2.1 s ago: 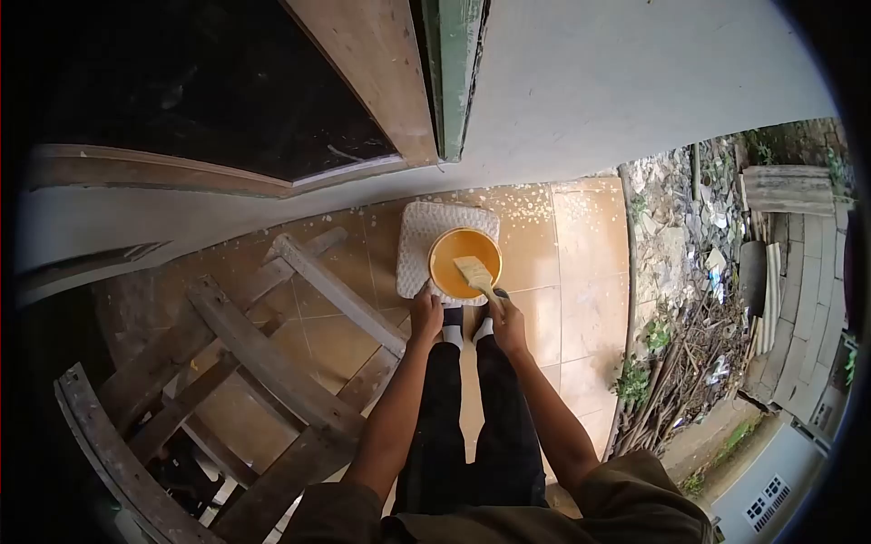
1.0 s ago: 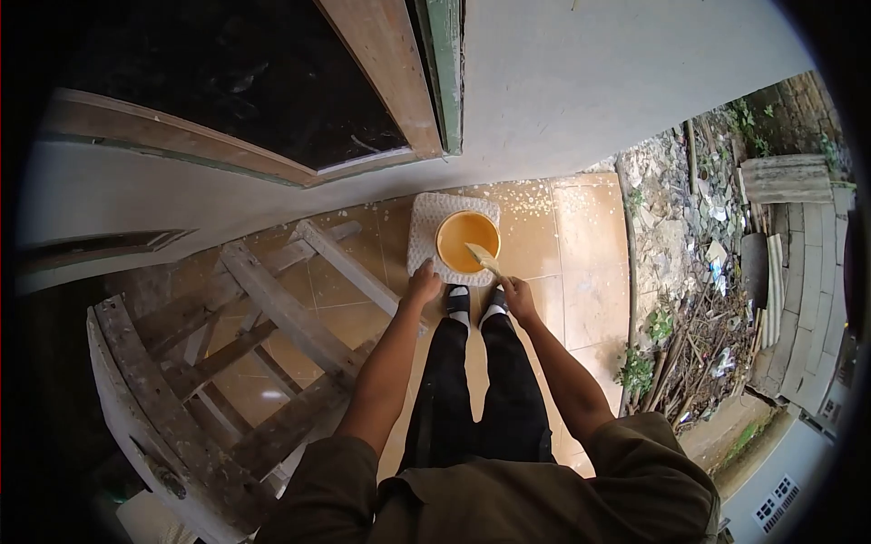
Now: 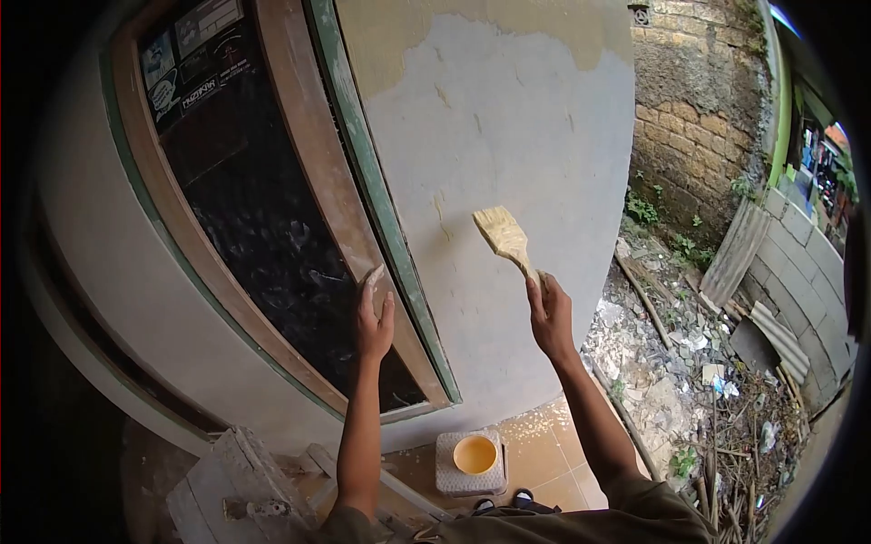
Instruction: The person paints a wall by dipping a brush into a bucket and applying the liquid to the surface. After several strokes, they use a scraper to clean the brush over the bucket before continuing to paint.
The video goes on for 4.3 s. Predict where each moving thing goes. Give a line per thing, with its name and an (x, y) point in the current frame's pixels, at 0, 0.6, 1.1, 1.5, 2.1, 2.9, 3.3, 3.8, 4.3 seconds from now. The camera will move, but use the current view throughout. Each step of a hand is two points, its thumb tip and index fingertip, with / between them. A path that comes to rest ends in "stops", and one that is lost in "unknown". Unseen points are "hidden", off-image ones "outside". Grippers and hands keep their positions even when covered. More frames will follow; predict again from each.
wide paint-covered brush: (512, 246) (476, 39) (465, 42) (461, 49) (477, 84) (481, 98) (463, 47) (465, 47) (472, 105)
left hand: (388, 293)/(381, 270) (389, 178)/(374, 143) (391, 180)/(373, 143) unknown
right hand: (531, 281)/(531, 283) (484, 69)/(497, 78) (473, 75)/(484, 83) (466, 85)/(479, 93) (483, 122)/(496, 120) (487, 137)/(500, 136) (467, 79)/(480, 85) (470, 83)/(484, 86) (479, 144)/(490, 136)

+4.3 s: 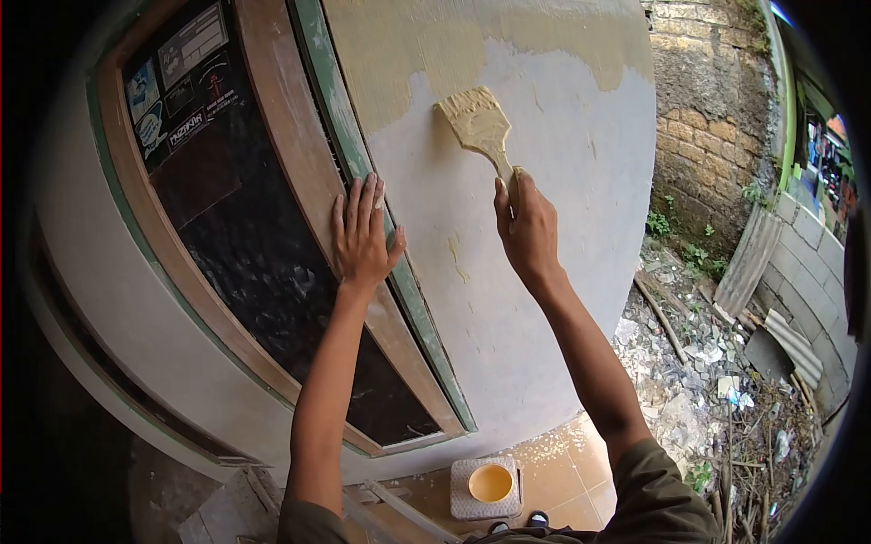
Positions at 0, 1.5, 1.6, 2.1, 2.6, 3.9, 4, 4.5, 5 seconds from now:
wide paint-covered brush: (490, 139) (523, 65) (521, 60) (496, 86) (502, 129) (493, 171) (510, 231) (506, 465) (495, 483)
right hand: (498, 185)/(511, 174) (533, 101)/(544, 100) (529, 96)/(540, 98) (506, 130)/(520, 122) (510, 176)/(523, 165) (502, 221)/(516, 207) (517, 278)/(531, 263) (516, 480)/(521, 474) (496, 490)/(500, 490)

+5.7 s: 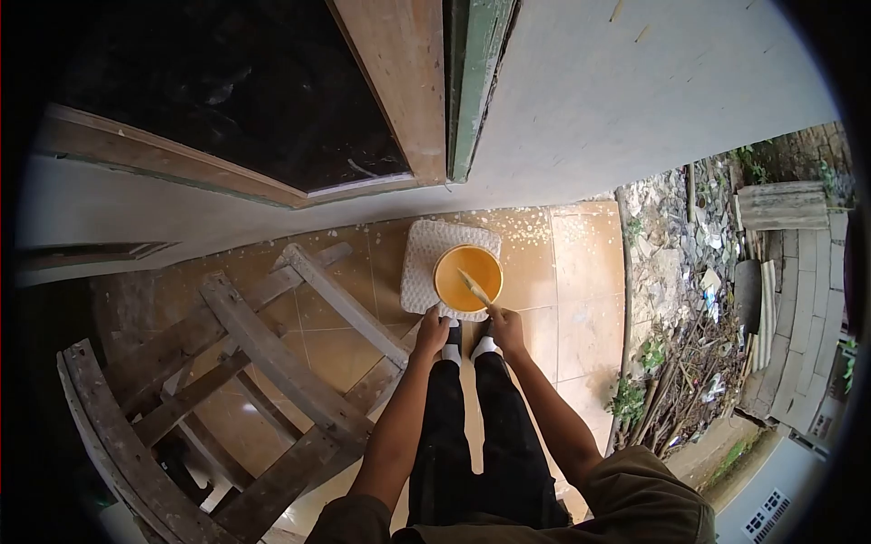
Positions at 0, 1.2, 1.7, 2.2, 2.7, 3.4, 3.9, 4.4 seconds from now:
wide paint-covered brush: (480, 294) (504, 308) (629, 269) hidden hidden hidden hidden hidden
left hand: (446, 315)/(440, 306) (441, 315)/(433, 300) (433, 199)/(440, 166) unknown
right hand: (491, 306)/(490, 314) (516, 332)/(512, 341) (628, 331)/(626, 321) unknown

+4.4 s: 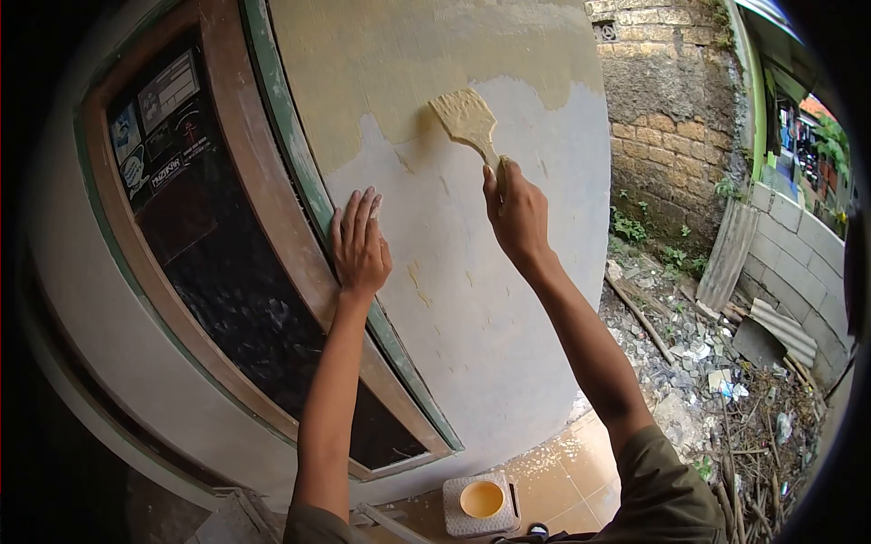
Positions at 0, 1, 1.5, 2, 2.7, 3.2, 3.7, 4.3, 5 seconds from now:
wide paint-covered brush: (478, 135) (471, 156) (486, 105) (451, 96) (406, 160) (388, 151) (389, 166) (382, 144) (372, 146)
left hand: (376, 229)/(377, 200) (377, 229)/(377, 197) (377, 230)/(378, 198) (377, 230)/(378, 200) (345, 234)/(346, 206) stops
right hand: (486, 174)/(499, 174) (481, 193)/(494, 193) (492, 136)/(508, 144) (458, 129)/(475, 139) (416, 204)/(433, 191) (396, 194)/(413, 184) (399, 209)/(413, 200) (390, 180)/(409, 186) (382, 181)/(401, 190)

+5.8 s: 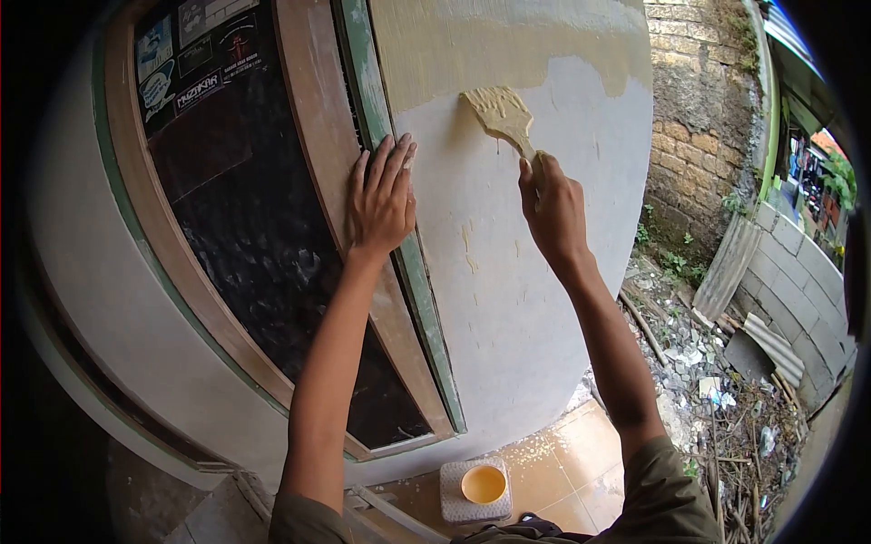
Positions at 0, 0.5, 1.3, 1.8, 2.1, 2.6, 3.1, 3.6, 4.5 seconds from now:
wide paint-covered brush: (513, 129) (473, 45) (459, 41) (478, 116) (490, 44) (538, 175) (515, 404) (500, 485) (485, 479)
left hand: (405, 185)/(411, 146) (407, 185)/(410, 147) (406, 185)/(411, 148) (404, 183)/(405, 148) (404, 183)/(405, 145) (405, 183)/(406, 147) (419, 393)/(424, 383) (459, 511)/(458, 509) (464, 500)/(463, 501)
right hand: (524, 164)/(536, 172) (481, 76)/(498, 94) (468, 72)/(487, 89) (491, 155)/(507, 160) (496, 76)/(513, 95) (548, 217)/(557, 211) (538, 412)/(526, 424) (515, 485)/(509, 496) (487, 482)/(494, 486)

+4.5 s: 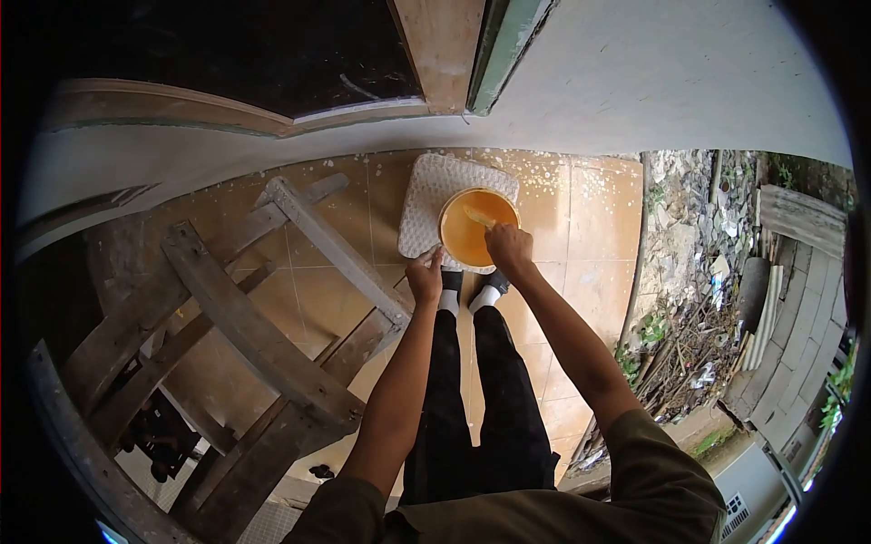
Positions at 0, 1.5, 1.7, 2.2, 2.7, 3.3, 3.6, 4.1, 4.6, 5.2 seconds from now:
wide paint-covered brush: (486, 222) (489, 225) (485, 226) (494, 235) (503, 245) (506, 246) (510, 242) (514, 243) (512, 245) (575, 274)
left hand: (439, 248)/(436, 246) (445, 246)/(434, 244) (446, 246)/(435, 244) (444, 247)/(436, 243) (444, 247)/(435, 244) (445, 246)/(434, 244) (444, 247)/(433, 244) (443, 247)/(431, 244) (444, 246)/(434, 243) (459, 248)/(436, 247)
right hand: (488, 229)/(495, 240) (490, 230)/(489, 235) (476, 242)/(481, 243) (509, 244)/(506, 260) (521, 267)/(513, 287) (525, 273)/(517, 287) (529, 273)/(520, 285) (532, 275)/(524, 285) (532, 277)/(525, 289) (591, 316)/(567, 317)

